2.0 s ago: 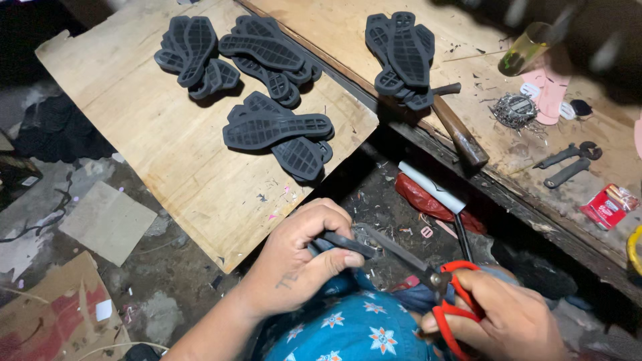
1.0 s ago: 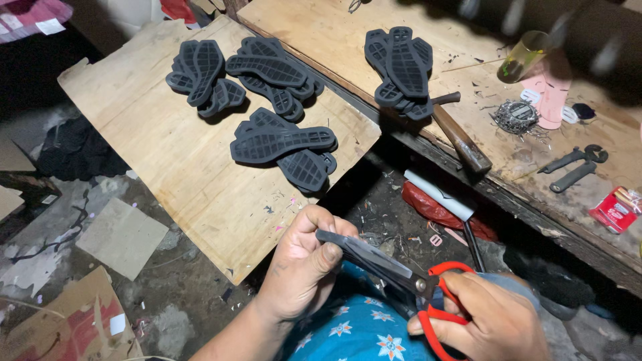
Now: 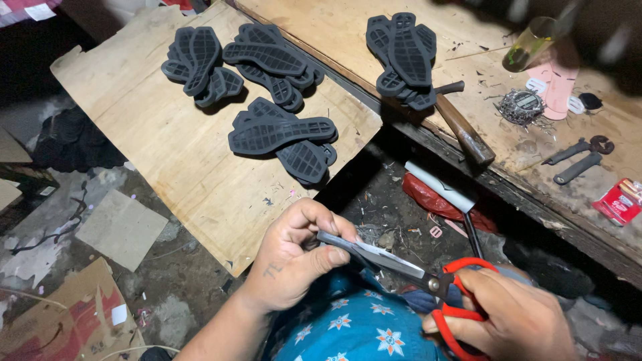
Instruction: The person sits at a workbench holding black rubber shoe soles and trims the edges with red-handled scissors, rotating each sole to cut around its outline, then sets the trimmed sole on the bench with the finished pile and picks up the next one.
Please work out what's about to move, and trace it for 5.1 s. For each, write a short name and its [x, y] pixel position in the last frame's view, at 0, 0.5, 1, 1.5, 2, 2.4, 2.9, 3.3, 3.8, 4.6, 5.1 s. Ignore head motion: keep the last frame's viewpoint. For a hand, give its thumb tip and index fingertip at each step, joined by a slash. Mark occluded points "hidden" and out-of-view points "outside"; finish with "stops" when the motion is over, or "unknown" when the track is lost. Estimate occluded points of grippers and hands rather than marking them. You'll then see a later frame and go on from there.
red-handled scissors: [434, 285] [433, 276] [476, 239] [417, 273] [415, 279] [427, 291] [433, 289] [432, 288] [429, 288] [435, 267] [418, 279]
black rubber shoe sole: [356, 255] [388, 288] [368, 237] [305, 214] [315, 217] [281, 203] [295, 210] [294, 209] [308, 216] [371, 244] [295, 191]
left hand: [344, 255]/[330, 231] [397, 301]/[381, 249] [363, 283]/[402, 237] [335, 245]/[349, 223] [336, 244]/[351, 223] [327, 243]/[333, 222] [329, 246]/[332, 221] [337, 252]/[341, 229] [347, 263]/[354, 241] [351, 231]/[364, 204] [313, 213]/[301, 172]
right hand: [433, 332]/[456, 286] [412, 321]/[415, 272] [418, 282]/[423, 250] [396, 314]/[421, 274] [394, 318]/[418, 276] [426, 336]/[447, 303] [432, 336]/[451, 294] [428, 334]/[450, 289] [422, 334]/[446, 290] [406, 301]/[416, 261] [416, 323]/[435, 283]

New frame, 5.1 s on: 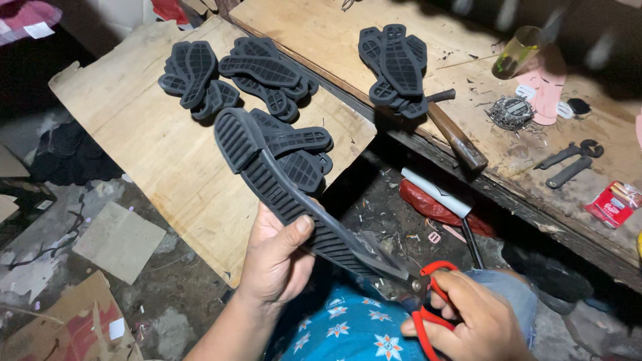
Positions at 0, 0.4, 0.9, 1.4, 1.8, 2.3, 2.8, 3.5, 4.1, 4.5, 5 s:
red-handled scissors: [416, 286] [414, 289] [414, 289] [416, 291] [416, 292] [416, 292] [407, 292] [407, 295] [406, 298] [417, 292] [403, 298]
black rubber shoe sole: [291, 201] [287, 206] [290, 208] [292, 210] [296, 216] [304, 222] [318, 233] [308, 242] [314, 243] [330, 249] [339, 259]
left hand: [308, 222]/[297, 182] [307, 228]/[295, 200] [314, 233]/[301, 208] [319, 240]/[310, 217] [328, 248]/[325, 230] [337, 256]/[336, 236] [314, 238]/[327, 231] [319, 248]/[309, 230] [325, 252]/[319, 234] [324, 245]/[329, 233] [330, 258]/[331, 242]
right hand: [415, 331]/[433, 289] [413, 335]/[436, 300] [411, 336]/[434, 293] [413, 340]/[433, 300] [414, 342]/[432, 303] [415, 342]/[428, 304] [405, 350]/[419, 294] [413, 340]/[424, 293] [410, 348]/[420, 305] [409, 338]/[407, 290] [401, 351]/[416, 312]

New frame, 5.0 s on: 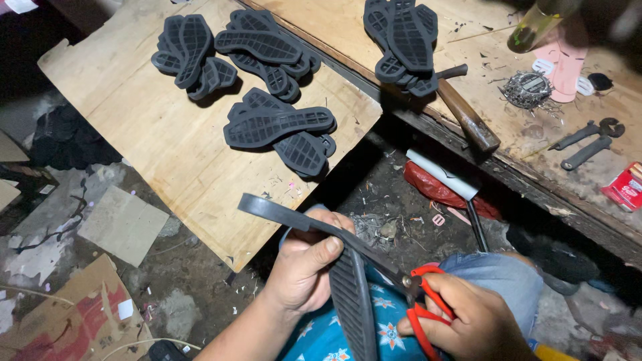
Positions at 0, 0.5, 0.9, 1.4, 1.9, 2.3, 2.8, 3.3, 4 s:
red-handled scissors: [407, 282] [408, 282] [409, 279] [424, 269] [436, 259] [461, 264] [422, 255] stops
black rubber shoe sole: [343, 246] [342, 251] [350, 262] [349, 244] [368, 278] [390, 252] [326, 208] [326, 216] [335, 218]
left hand: [334, 244]/[335, 227] [333, 246]/[340, 232] [342, 249]/[354, 237] [343, 244]/[353, 222] [373, 270]/[371, 261] [346, 235]/[391, 252] [349, 244]/[364, 206] [362, 264]/[368, 216] [377, 273]/[383, 246]
right hand: [405, 334]/[421, 296] [405, 331]/[424, 301] [408, 326]/[425, 292] [410, 302]/[425, 271] [429, 314]/[407, 272] [416, 300]/[412, 252] [408, 294]/[438, 249] [418, 292]/[443, 256] [415, 289]/[441, 256]

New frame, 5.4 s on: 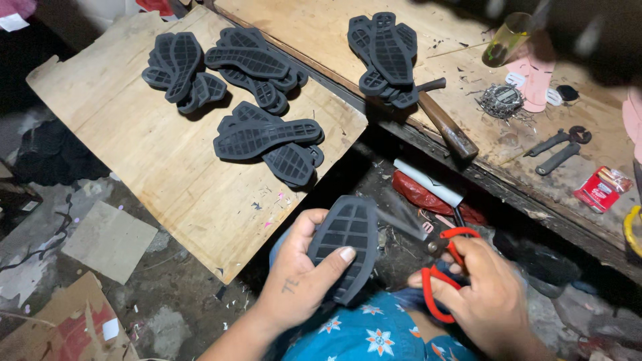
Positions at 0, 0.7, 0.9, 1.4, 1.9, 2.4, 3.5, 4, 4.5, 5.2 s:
red-handled scissors: [433, 248] [528, 206] [461, 228] [419, 257] [431, 257] [409, 262] [401, 270] [403, 261] [408, 262] [387, 271]
black rubber shoe sole: [343, 249] [390, 220] [366, 224] [350, 239] [352, 257] [328, 244] [360, 267] [366, 271] [334, 247] [357, 250]
left hand: [347, 252]/[342, 224] [306, 233]/[324, 197] [309, 225]/[303, 178] [336, 228]/[321, 188] [336, 223]/[316, 181] [311, 230]/[321, 217] [346, 249]/[342, 229] [354, 252]/[356, 237] [297, 208]/[318, 161] [334, 226]/[339, 189]
right hand: [421, 283]/[444, 246] [483, 233]/[486, 214] [441, 259]/[439, 241] [408, 294]/[423, 246] [406, 305]/[407, 261] [404, 309]/[411, 261] [398, 308]/[421, 272] [413, 294]/[429, 260] [405, 307]/[398, 265] [388, 315]/[385, 284]

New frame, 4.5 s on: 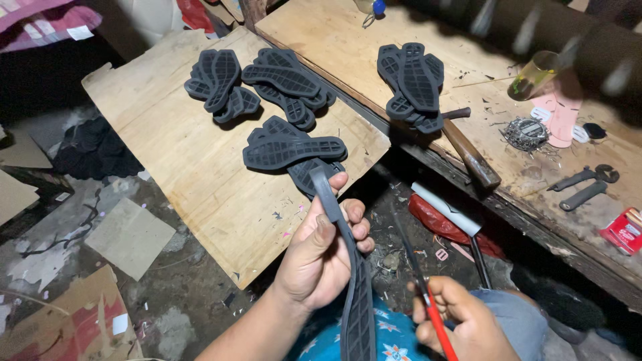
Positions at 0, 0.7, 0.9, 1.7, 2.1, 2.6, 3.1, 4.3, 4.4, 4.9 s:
red-handled scissors: [422, 287] [400, 294] [406, 288] [431, 272] [438, 284] [452, 297] [460, 312] [465, 305] [452, 306] [435, 295]
black rubber shoe sole: [353, 261] [375, 267] [384, 269] [369, 267] [374, 268] [368, 266] [367, 272] [361, 267] [365, 270] [368, 260]
left hand: [322, 219]/[343, 177] [355, 240]/[361, 205] [371, 246]/[373, 207] [365, 250]/[361, 217] [369, 260]/[369, 228] [369, 274]/[373, 245] [367, 285]/[376, 262] [362, 281]/[360, 254] [360, 279]/[355, 250] [356, 258]/[341, 204]
right hand: [417, 333]/[411, 289] [398, 340]/[396, 307] [404, 329]/[398, 299] [415, 318]/[437, 285] [429, 331]/[442, 285] [446, 345]/[467, 306] [461, 357]/[488, 322] [449, 350]/[485, 322] [441, 348]/[475, 320] [420, 336]/[450, 298]

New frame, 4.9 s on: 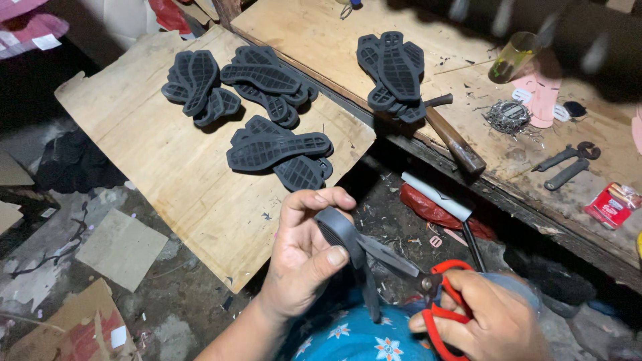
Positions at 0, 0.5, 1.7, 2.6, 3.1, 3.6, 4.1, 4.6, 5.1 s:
red-handled scissors: [427, 284] [433, 271] [432, 270] [438, 276] [443, 276] [445, 274] [499, 225] [430, 254] [426, 265]
black rubber shoe sole: [355, 256] [331, 274] [346, 291] [338, 304] [332, 307] [336, 309] [392, 270] [316, 271] [304, 277]
left hand: [343, 256]/[326, 201] [293, 217]/[348, 193] [310, 241]/[370, 227] [318, 241]/[368, 260] [321, 240]/[363, 274] [334, 243]/[384, 263] [392, 354]/[387, 331] [369, 297]/[336, 226] [352, 298]/[303, 233]
right hand: [415, 325]/[443, 286] [421, 315]/[448, 270] [425, 305]/[457, 265] [442, 306]/[467, 267] [452, 311]/[475, 269] [447, 307]/[472, 268] [449, 256]/[450, 233] [403, 298]/[428, 241] [416, 302]/[450, 261]

